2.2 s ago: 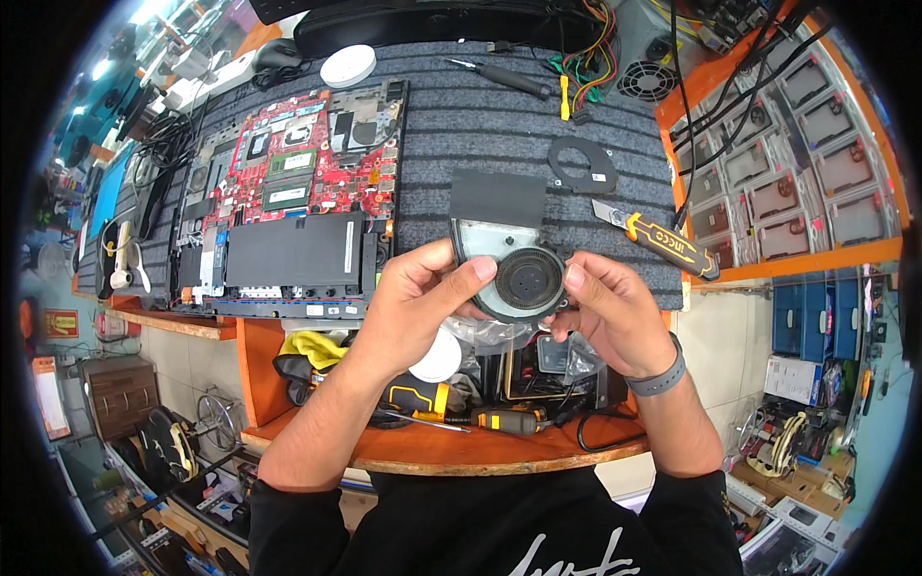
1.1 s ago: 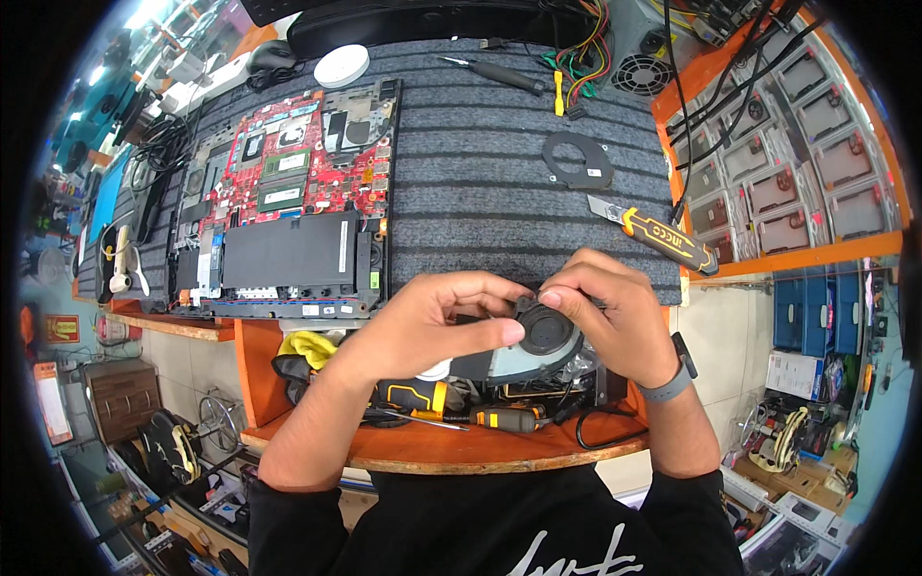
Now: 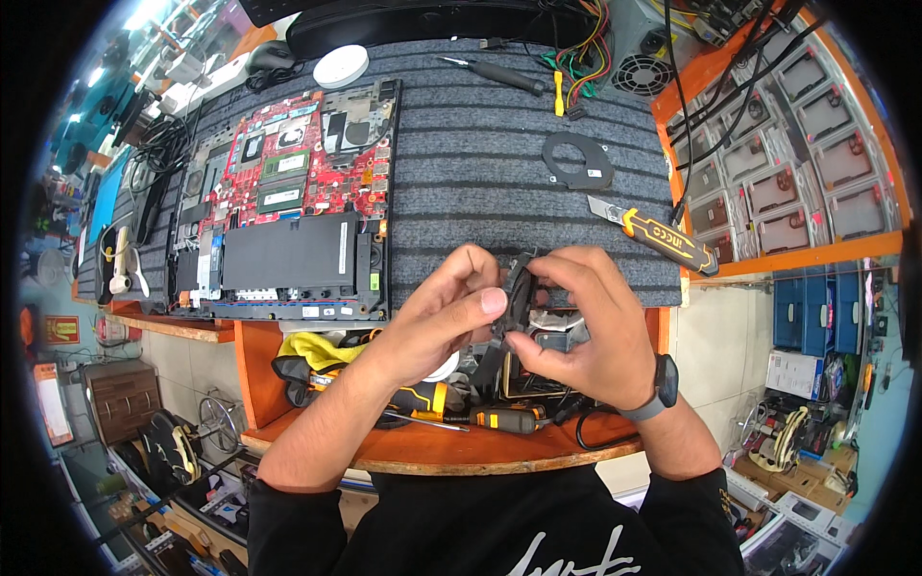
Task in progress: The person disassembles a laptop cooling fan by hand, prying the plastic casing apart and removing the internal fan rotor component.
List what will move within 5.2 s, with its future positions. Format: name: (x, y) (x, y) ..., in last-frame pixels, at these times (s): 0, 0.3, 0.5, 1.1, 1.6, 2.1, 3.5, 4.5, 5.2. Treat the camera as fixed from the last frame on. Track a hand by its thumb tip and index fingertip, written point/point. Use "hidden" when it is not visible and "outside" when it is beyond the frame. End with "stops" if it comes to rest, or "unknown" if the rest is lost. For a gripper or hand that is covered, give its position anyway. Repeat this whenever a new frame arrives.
gray and black laptop cooling fan: (507, 308) (509, 309) (511, 313) (524, 278) (530, 282) (524, 286) (526, 296) (528, 296) (521, 291)
left hand: (495, 291)/(502, 285) (497, 285)/(524, 254) (499, 286)/(532, 255) (489, 272)/(466, 250) (495, 288)/(483, 245) (487, 294)/(495, 265) (487, 302)/(482, 284) (490, 305)/(490, 286) (489, 298)/(485, 271)
right hand: (518, 339)/(538, 267) (517, 341)/(537, 271) (516, 340)/(538, 271) (567, 289)/(554, 248) (552, 296)/(561, 266) (548, 293)/(550, 261) (545, 311)/(574, 299) (546, 306)/(571, 287) (549, 297)/(567, 275)

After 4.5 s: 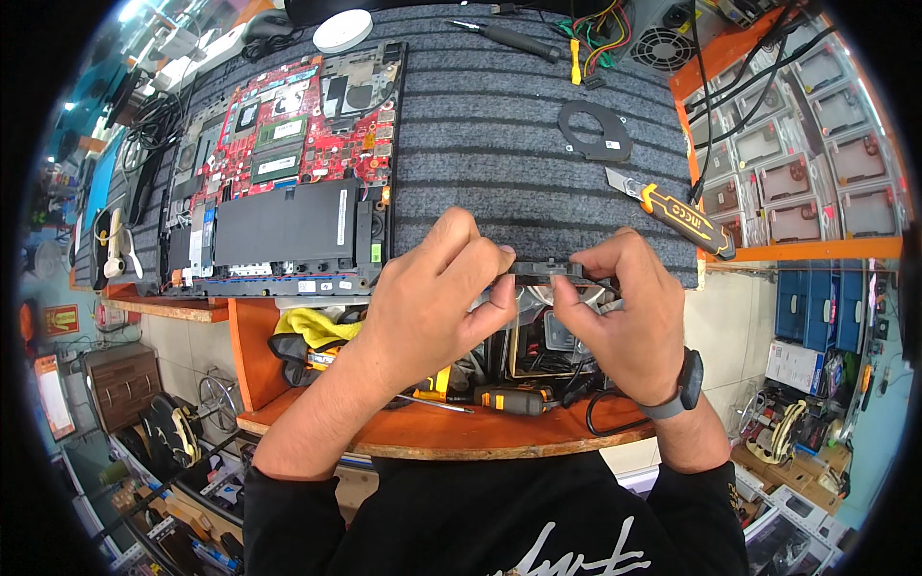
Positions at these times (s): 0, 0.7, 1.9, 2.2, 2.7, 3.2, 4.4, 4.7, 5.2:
left hand: (499, 280)/(500, 259) (498, 272)/(495, 243) (499, 289)/(489, 264) (503, 289)/(491, 265) (504, 289)/(493, 265) (501, 290)/(496, 236) (515, 274)/(517, 244) (523, 276)/(515, 239) (527, 278)/(520, 254)
right hand: (560, 282)/(589, 263) (563, 273)/(585, 250) (559, 292)/(585, 275) (559, 290)/(586, 275) (560, 287)/(586, 274) (591, 288)/(598, 268) (567, 272)/(579, 237) (554, 279)/(573, 263) (565, 266)/(569, 254)

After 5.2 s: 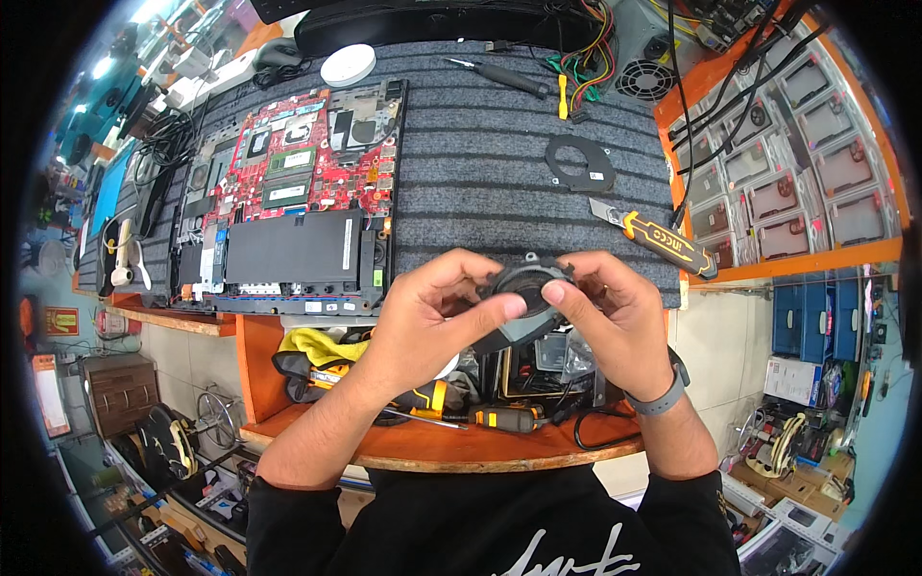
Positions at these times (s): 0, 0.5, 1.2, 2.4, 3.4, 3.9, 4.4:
gray and black laptop cooling fan: (523, 301) (520, 312) (495, 312) (498, 306) (501, 319) (493, 304) (498, 315)
left hand: (513, 301)/(507, 280) (511, 300)/(506, 290) (456, 242)/(529, 258) (486, 263)/(522, 246) (487, 265)/(533, 283) (471, 251)/(528, 269) (479, 257)/(527, 272)
right hand: (547, 290)/(552, 279) (546, 294)/(554, 290) (549, 319)/(534, 301) (511, 333)/(516, 262) (512, 341)/(517, 265) (505, 337)/(529, 243) (500, 344)/(517, 241)

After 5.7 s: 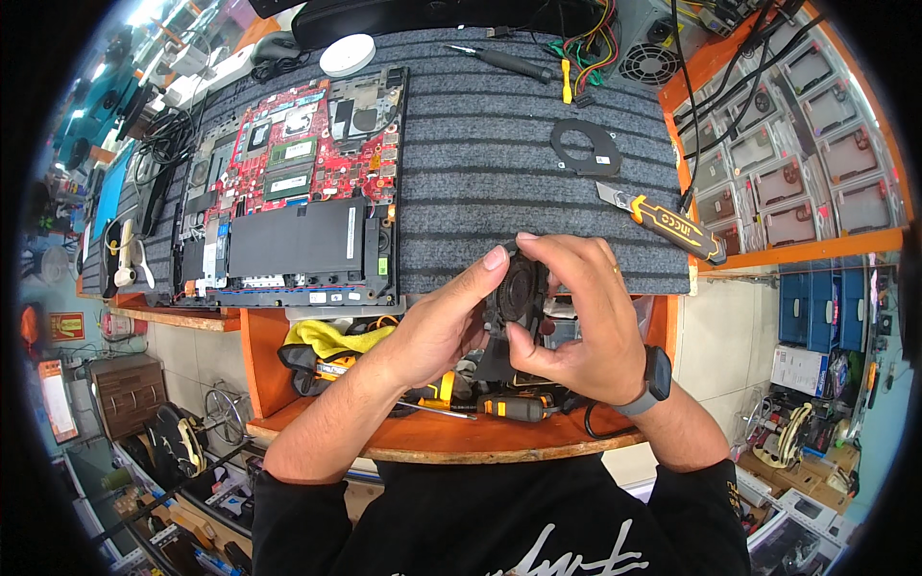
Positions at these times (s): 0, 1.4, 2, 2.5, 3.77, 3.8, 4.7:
gray and black laptop cooling fan: (514, 305) (568, 279) (578, 274) (568, 280) (501, 293) (501, 293) (515, 310)
left hand: (491, 244)/(550, 274) (433, 206)/(522, 231) (435, 207)/(520, 229) (450, 215)/(523, 230) (475, 253)/(512, 214) (477, 259)/(513, 214) (501, 285)/(533, 239)
right hand: (523, 328)/(523, 240) (569, 295)/(588, 198) (582, 271)/(601, 184) (570, 294)/(588, 202) (526, 338)/(550, 241) (524, 342)/(542, 245) (522, 342)/(531, 258)

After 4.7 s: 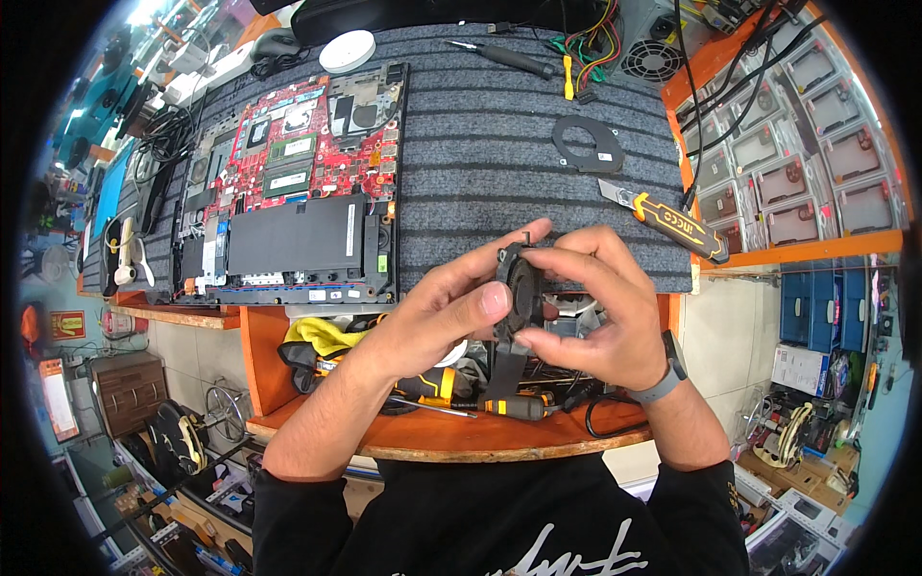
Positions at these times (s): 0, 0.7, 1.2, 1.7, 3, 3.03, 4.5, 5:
gray and black laptop cooling fan: (517, 308) (521, 311) (523, 312) (525, 310) (526, 309) (526, 309) (619, 259) (579, 280)
left hand: (502, 283)/(536, 236) (509, 280)/(539, 235) (519, 294)/(543, 243) (517, 288)/(544, 248) stops
right hand: (524, 340)/(533, 256) (528, 338)/(534, 261) (530, 335)/(539, 260) (530, 331)/(542, 255) (529, 329)/(545, 254) (529, 328)/(545, 253) (622, 221)/(588, 192) (583, 288)/(576, 218)

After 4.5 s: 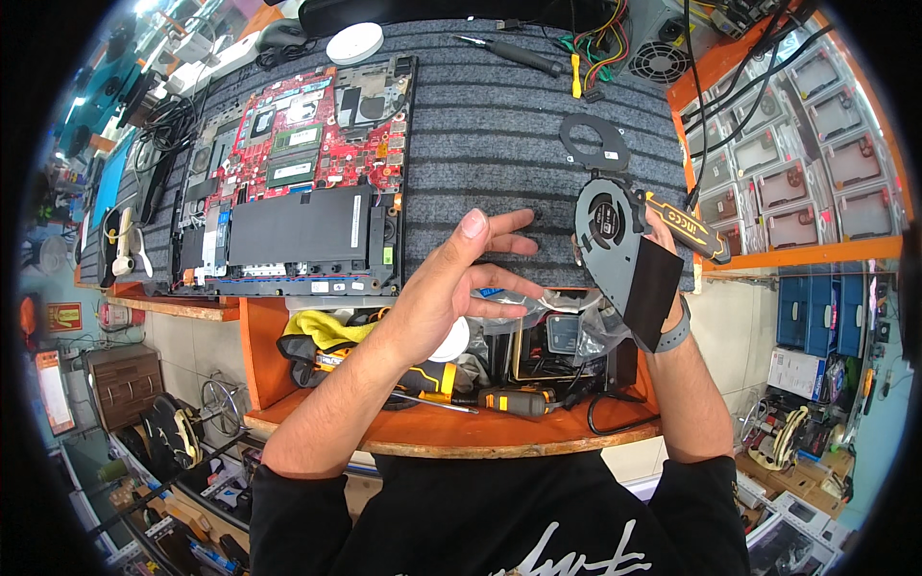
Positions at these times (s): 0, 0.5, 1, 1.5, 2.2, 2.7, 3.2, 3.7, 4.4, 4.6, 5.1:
gray and black laptop cooling fan: (622, 256) (585, 275) (536, 310) (536, 309) (629, 277) (639, 269) (636, 275) (550, 307) (552, 307) (523, 267) (523, 255)
right hand: (627, 219)/(592, 189) (589, 284)/(582, 214) (541, 328)/(552, 252) (540, 328)/(550, 249) (649, 254)/(598, 205) (643, 240)/(606, 206) (650, 249)/(602, 208) (550, 329)/(566, 251) (546, 323)/(560, 245) (544, 312)/(542, 235) (566, 279)/(560, 232)

